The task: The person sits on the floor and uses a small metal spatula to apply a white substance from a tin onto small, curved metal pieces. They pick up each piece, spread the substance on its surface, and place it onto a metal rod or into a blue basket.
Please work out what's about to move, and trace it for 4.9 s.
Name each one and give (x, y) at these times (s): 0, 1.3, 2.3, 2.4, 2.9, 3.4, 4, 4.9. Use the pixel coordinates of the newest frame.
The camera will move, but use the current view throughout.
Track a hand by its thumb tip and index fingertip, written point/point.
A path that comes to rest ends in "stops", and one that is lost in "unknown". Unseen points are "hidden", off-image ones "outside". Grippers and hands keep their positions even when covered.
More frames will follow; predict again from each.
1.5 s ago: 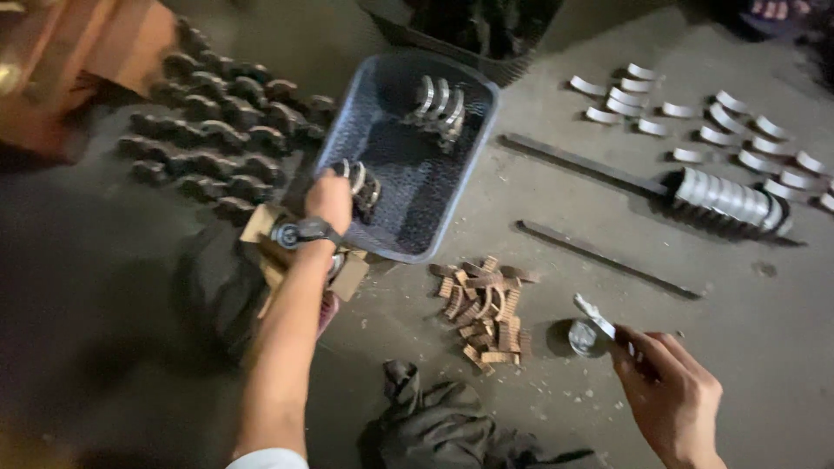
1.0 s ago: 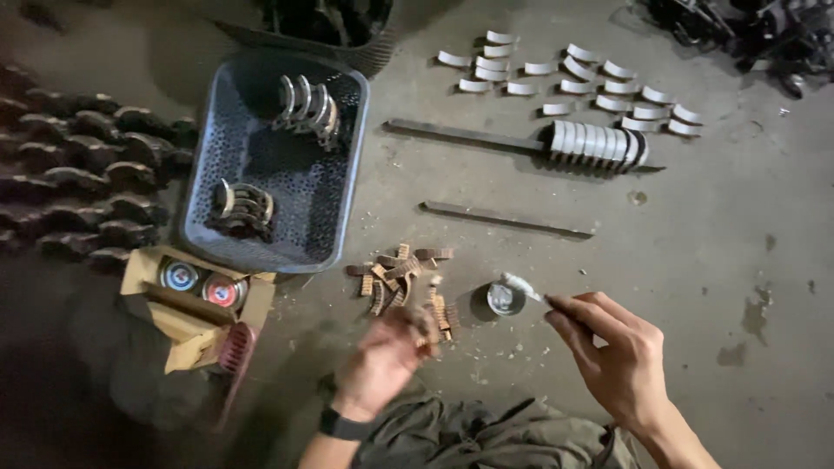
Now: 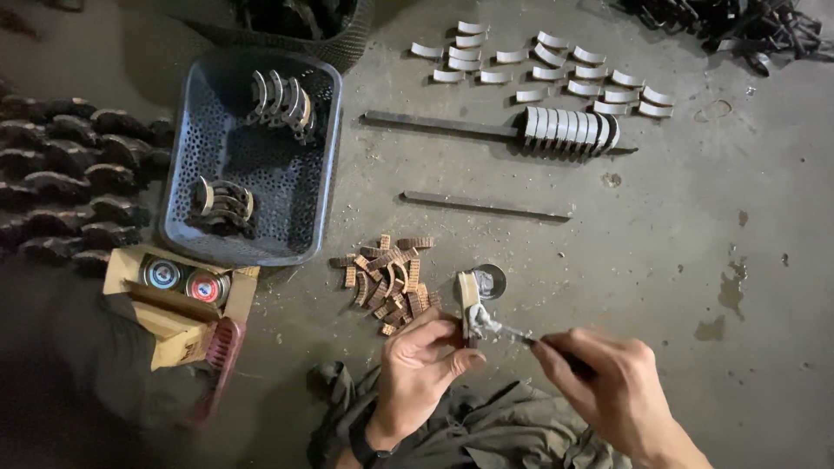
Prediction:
small metal spatula: (516, 335) (526, 330) (560, 272) (563, 273) (548, 262) (521, 277) (522, 287) (518, 321)
curved metal brake shoe: (469, 307) (501, 347) (500, 146) (509, 123) (519, 122) stops
curved metal brake shoe: (205, 197) (205, 197) (205, 197) (205, 197) (205, 197) (186, 201) (272, 225) (477, 316)
left hand: (482, 357)/(476, 338) (484, 395)/(473, 370) (486, 179)/(484, 173) (499, 158)/(491, 154) (482, 194)/(483, 187) (186, 215)/(185, 212) (274, 256)/(281, 247) (479, 370)/(476, 348)
right hand: (540, 351)/(540, 342) (542, 335)/(543, 350) (568, 293)/(564, 282) (567, 295)/(564, 286) (554, 283)/(552, 273) (529, 299)/(536, 287) (529, 302)/(534, 285) (536, 337)/(534, 338)

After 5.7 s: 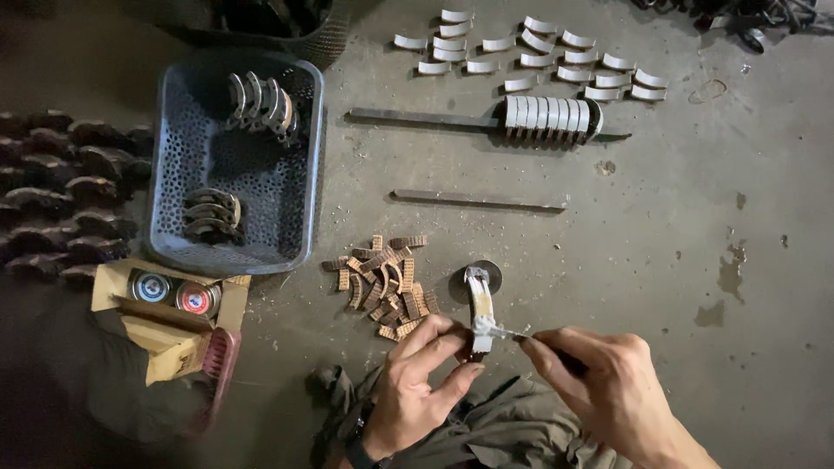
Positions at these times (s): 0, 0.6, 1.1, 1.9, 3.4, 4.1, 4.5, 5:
small metal spatula: (513, 336) (527, 322) (521, 276) (549, 251) (527, 289) (507, 325) (519, 342) (514, 337)
curved metal brake shoe: (481, 314) (502, 339) (490, 305) (499, 112) (493, 107) stops
curved metal brake shoe: hidden hidden hidden hidden (342, 278) (481, 310) (475, 303) (485, 309)
left hand: (475, 366)/(473, 339) (480, 383)/(475, 359) (474, 355)/(479, 339) (487, 152)/(484, 140) (332, 299)/(347, 290) (480, 358)/(478, 337) (476, 351)/(474, 331) (477, 361)/(475, 336)
right hand: (533, 349)/(533, 341) (543, 325)/(550, 348) (534, 296)/(537, 279) (555, 269)/(551, 259) (537, 305)/(543, 284) (524, 332)/(522, 337) (536, 355)/(537, 344) (526, 349)/(529, 337)

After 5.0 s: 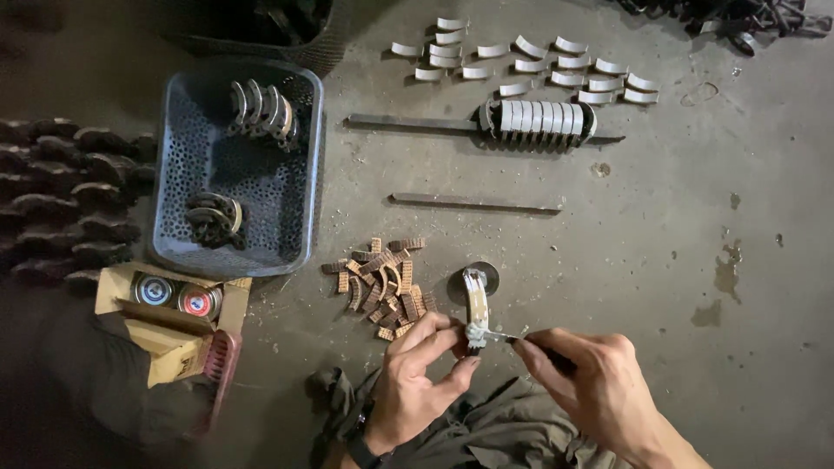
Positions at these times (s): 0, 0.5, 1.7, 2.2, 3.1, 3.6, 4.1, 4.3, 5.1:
small metal spatula: (508, 337) (519, 321) (486, 148) (500, 148) (501, 252) (502, 268) (512, 291) (518, 323) (511, 346)
curved metal brake shoe: (477, 307) (492, 336) (441, 137) (484, 124) (485, 114) stops
curved metal brake shoe: hidden hidden hidden hidden (206, 200) (211, 215) (427, 282) (465, 299) (465, 305)
left hand: (472, 360)/(470, 336) (471, 373)/(471, 351) (441, 168)/(438, 159) (481, 154)/(476, 140) (233, 203)/(216, 200) (227, 217)/(232, 227) (435, 330)/(436, 321) (469, 347)/(469, 332) (468, 353)/(465, 331)
right hand: (520, 348)/(523, 337) (535, 328)/(537, 340) (494, 158)/(501, 153) (496, 154)/(503, 152) (506, 266)/(508, 250) (509, 287)/(513, 265) (531, 311)/(535, 293) (541, 333)/(535, 328) (527, 358)/(530, 352)

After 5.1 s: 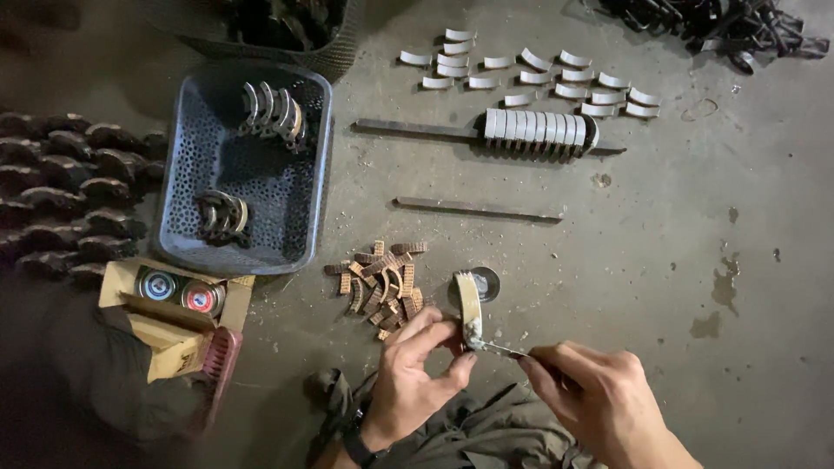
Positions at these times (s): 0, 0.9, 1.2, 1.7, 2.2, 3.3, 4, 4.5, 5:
small metal spatula: (512, 352) (523, 326) (552, 295) (530, 272) (524, 278) (500, 291) (511, 333) (519, 334) (511, 352)
curved metal brake shoe: (469, 309) (492, 345) (479, 326) (456, 211) (479, 131) (477, 121) stops
curved metal brake shoe: hidden hidden hidden hidden hidden (197, 203) (472, 306) (473, 312) (481, 323)
left hand: (470, 357)/(467, 336) (470, 385)/(470, 361) (471, 375)/(469, 365) (451, 240)/(449, 238) (477, 156)/(472, 149) (215, 205)/(212, 210) (478, 355)/(472, 339) (478, 362)/(470, 346) (477, 374)/(468, 352)
right hand: (528, 363)/(532, 358) (540, 329)/(543, 348) (561, 315)/(550, 316) (537, 288)/(534, 278) (530, 298)/(527, 289) (509, 307)/(515, 296) (534, 341)/(528, 352) (536, 346)/(537, 342) (525, 364)/(530, 352)

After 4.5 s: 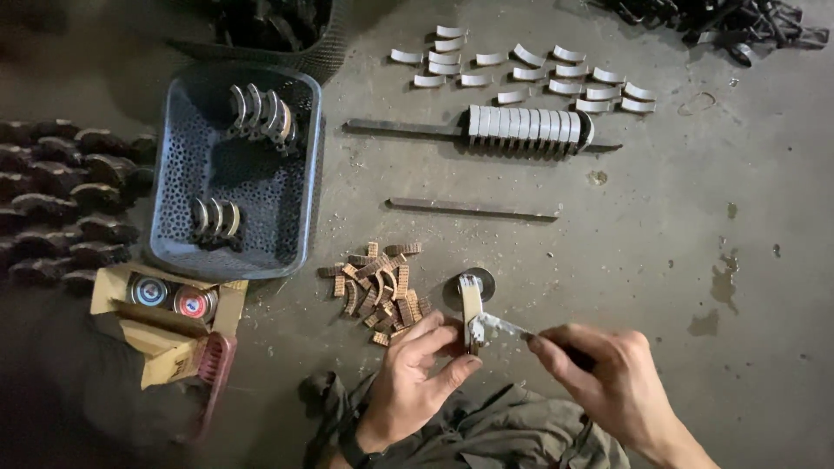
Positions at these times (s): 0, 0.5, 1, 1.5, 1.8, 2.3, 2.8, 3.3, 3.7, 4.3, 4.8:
small metal spatula: (519, 332) (511, 351) (523, 340) (540, 324) (533, 306) (506, 353) (512, 357) (529, 341) (510, 348) (511, 349) (521, 340)
curved metal brake shoe: (472, 311) (480, 321) (493, 340) (494, 350) (486, 337) (478, 327) (479, 324) (487, 336) (475, 322) (483, 326) (498, 345)
left hand: (478, 362)/(469, 345) (476, 374)/(468, 352) (476, 384)/(470, 367) (481, 391)/(480, 374) (476, 385)/(485, 368) (481, 376)/(473, 354) (478, 375)/(468, 356) (480, 383)/(475, 363) (477, 371)/(468, 353) (476, 376)/(473, 353) (477, 389)/(473, 367)
right hand: (536, 345)/(537, 340) (525, 363)/(530, 351) (538, 344)/(537, 347) (562, 334)/(550, 350) (555, 325)/(553, 309) (519, 360)/(518, 368) (527, 369)/(529, 361) (548, 354)/(540, 364) (529, 360)/(525, 357) (531, 363)/(530, 357) (538, 347)/(541, 365)

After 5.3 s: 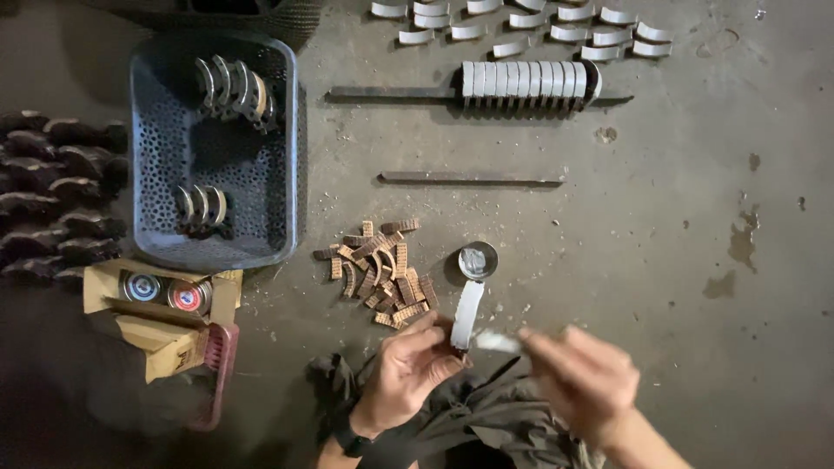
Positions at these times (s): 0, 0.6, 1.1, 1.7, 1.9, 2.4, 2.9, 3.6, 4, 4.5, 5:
small metal spatula: (508, 344) (519, 247) (516, 232) (498, 256) (498, 262) (493, 289) (478, 332) (489, 313) (494, 343) stops
curved metal brake shoe: (465, 315) (435, 100) (450, 82) stops
curved metal brake shoe: (185, 205) (185, 205) (185, 205) (174, 202) (183, 196) (385, 287) (447, 304) (449, 310) (448, 307) (448, 310) (453, 314)
left hand: (464, 366)/(471, 351) (433, 136)/(431, 133) (442, 136)/(440, 129) (204, 211)/(203, 209) (214, 204)/(213, 207) (392, 327)/(398, 314) (463, 357)/(446, 336) (455, 366)/(446, 349) (459, 358)/(443, 345) (462, 362)/(443, 342) (465, 365)/(447, 342)
right hand: (539, 345)/(530, 327) (529, 263)/(526, 252) (527, 251)/(521, 241) (504, 272)/(506, 255) (507, 276)/(513, 259) (517, 301)/(508, 314) (497, 339)/(497, 351) (510, 324)/(506, 301) (521, 349)/(523, 336) stops

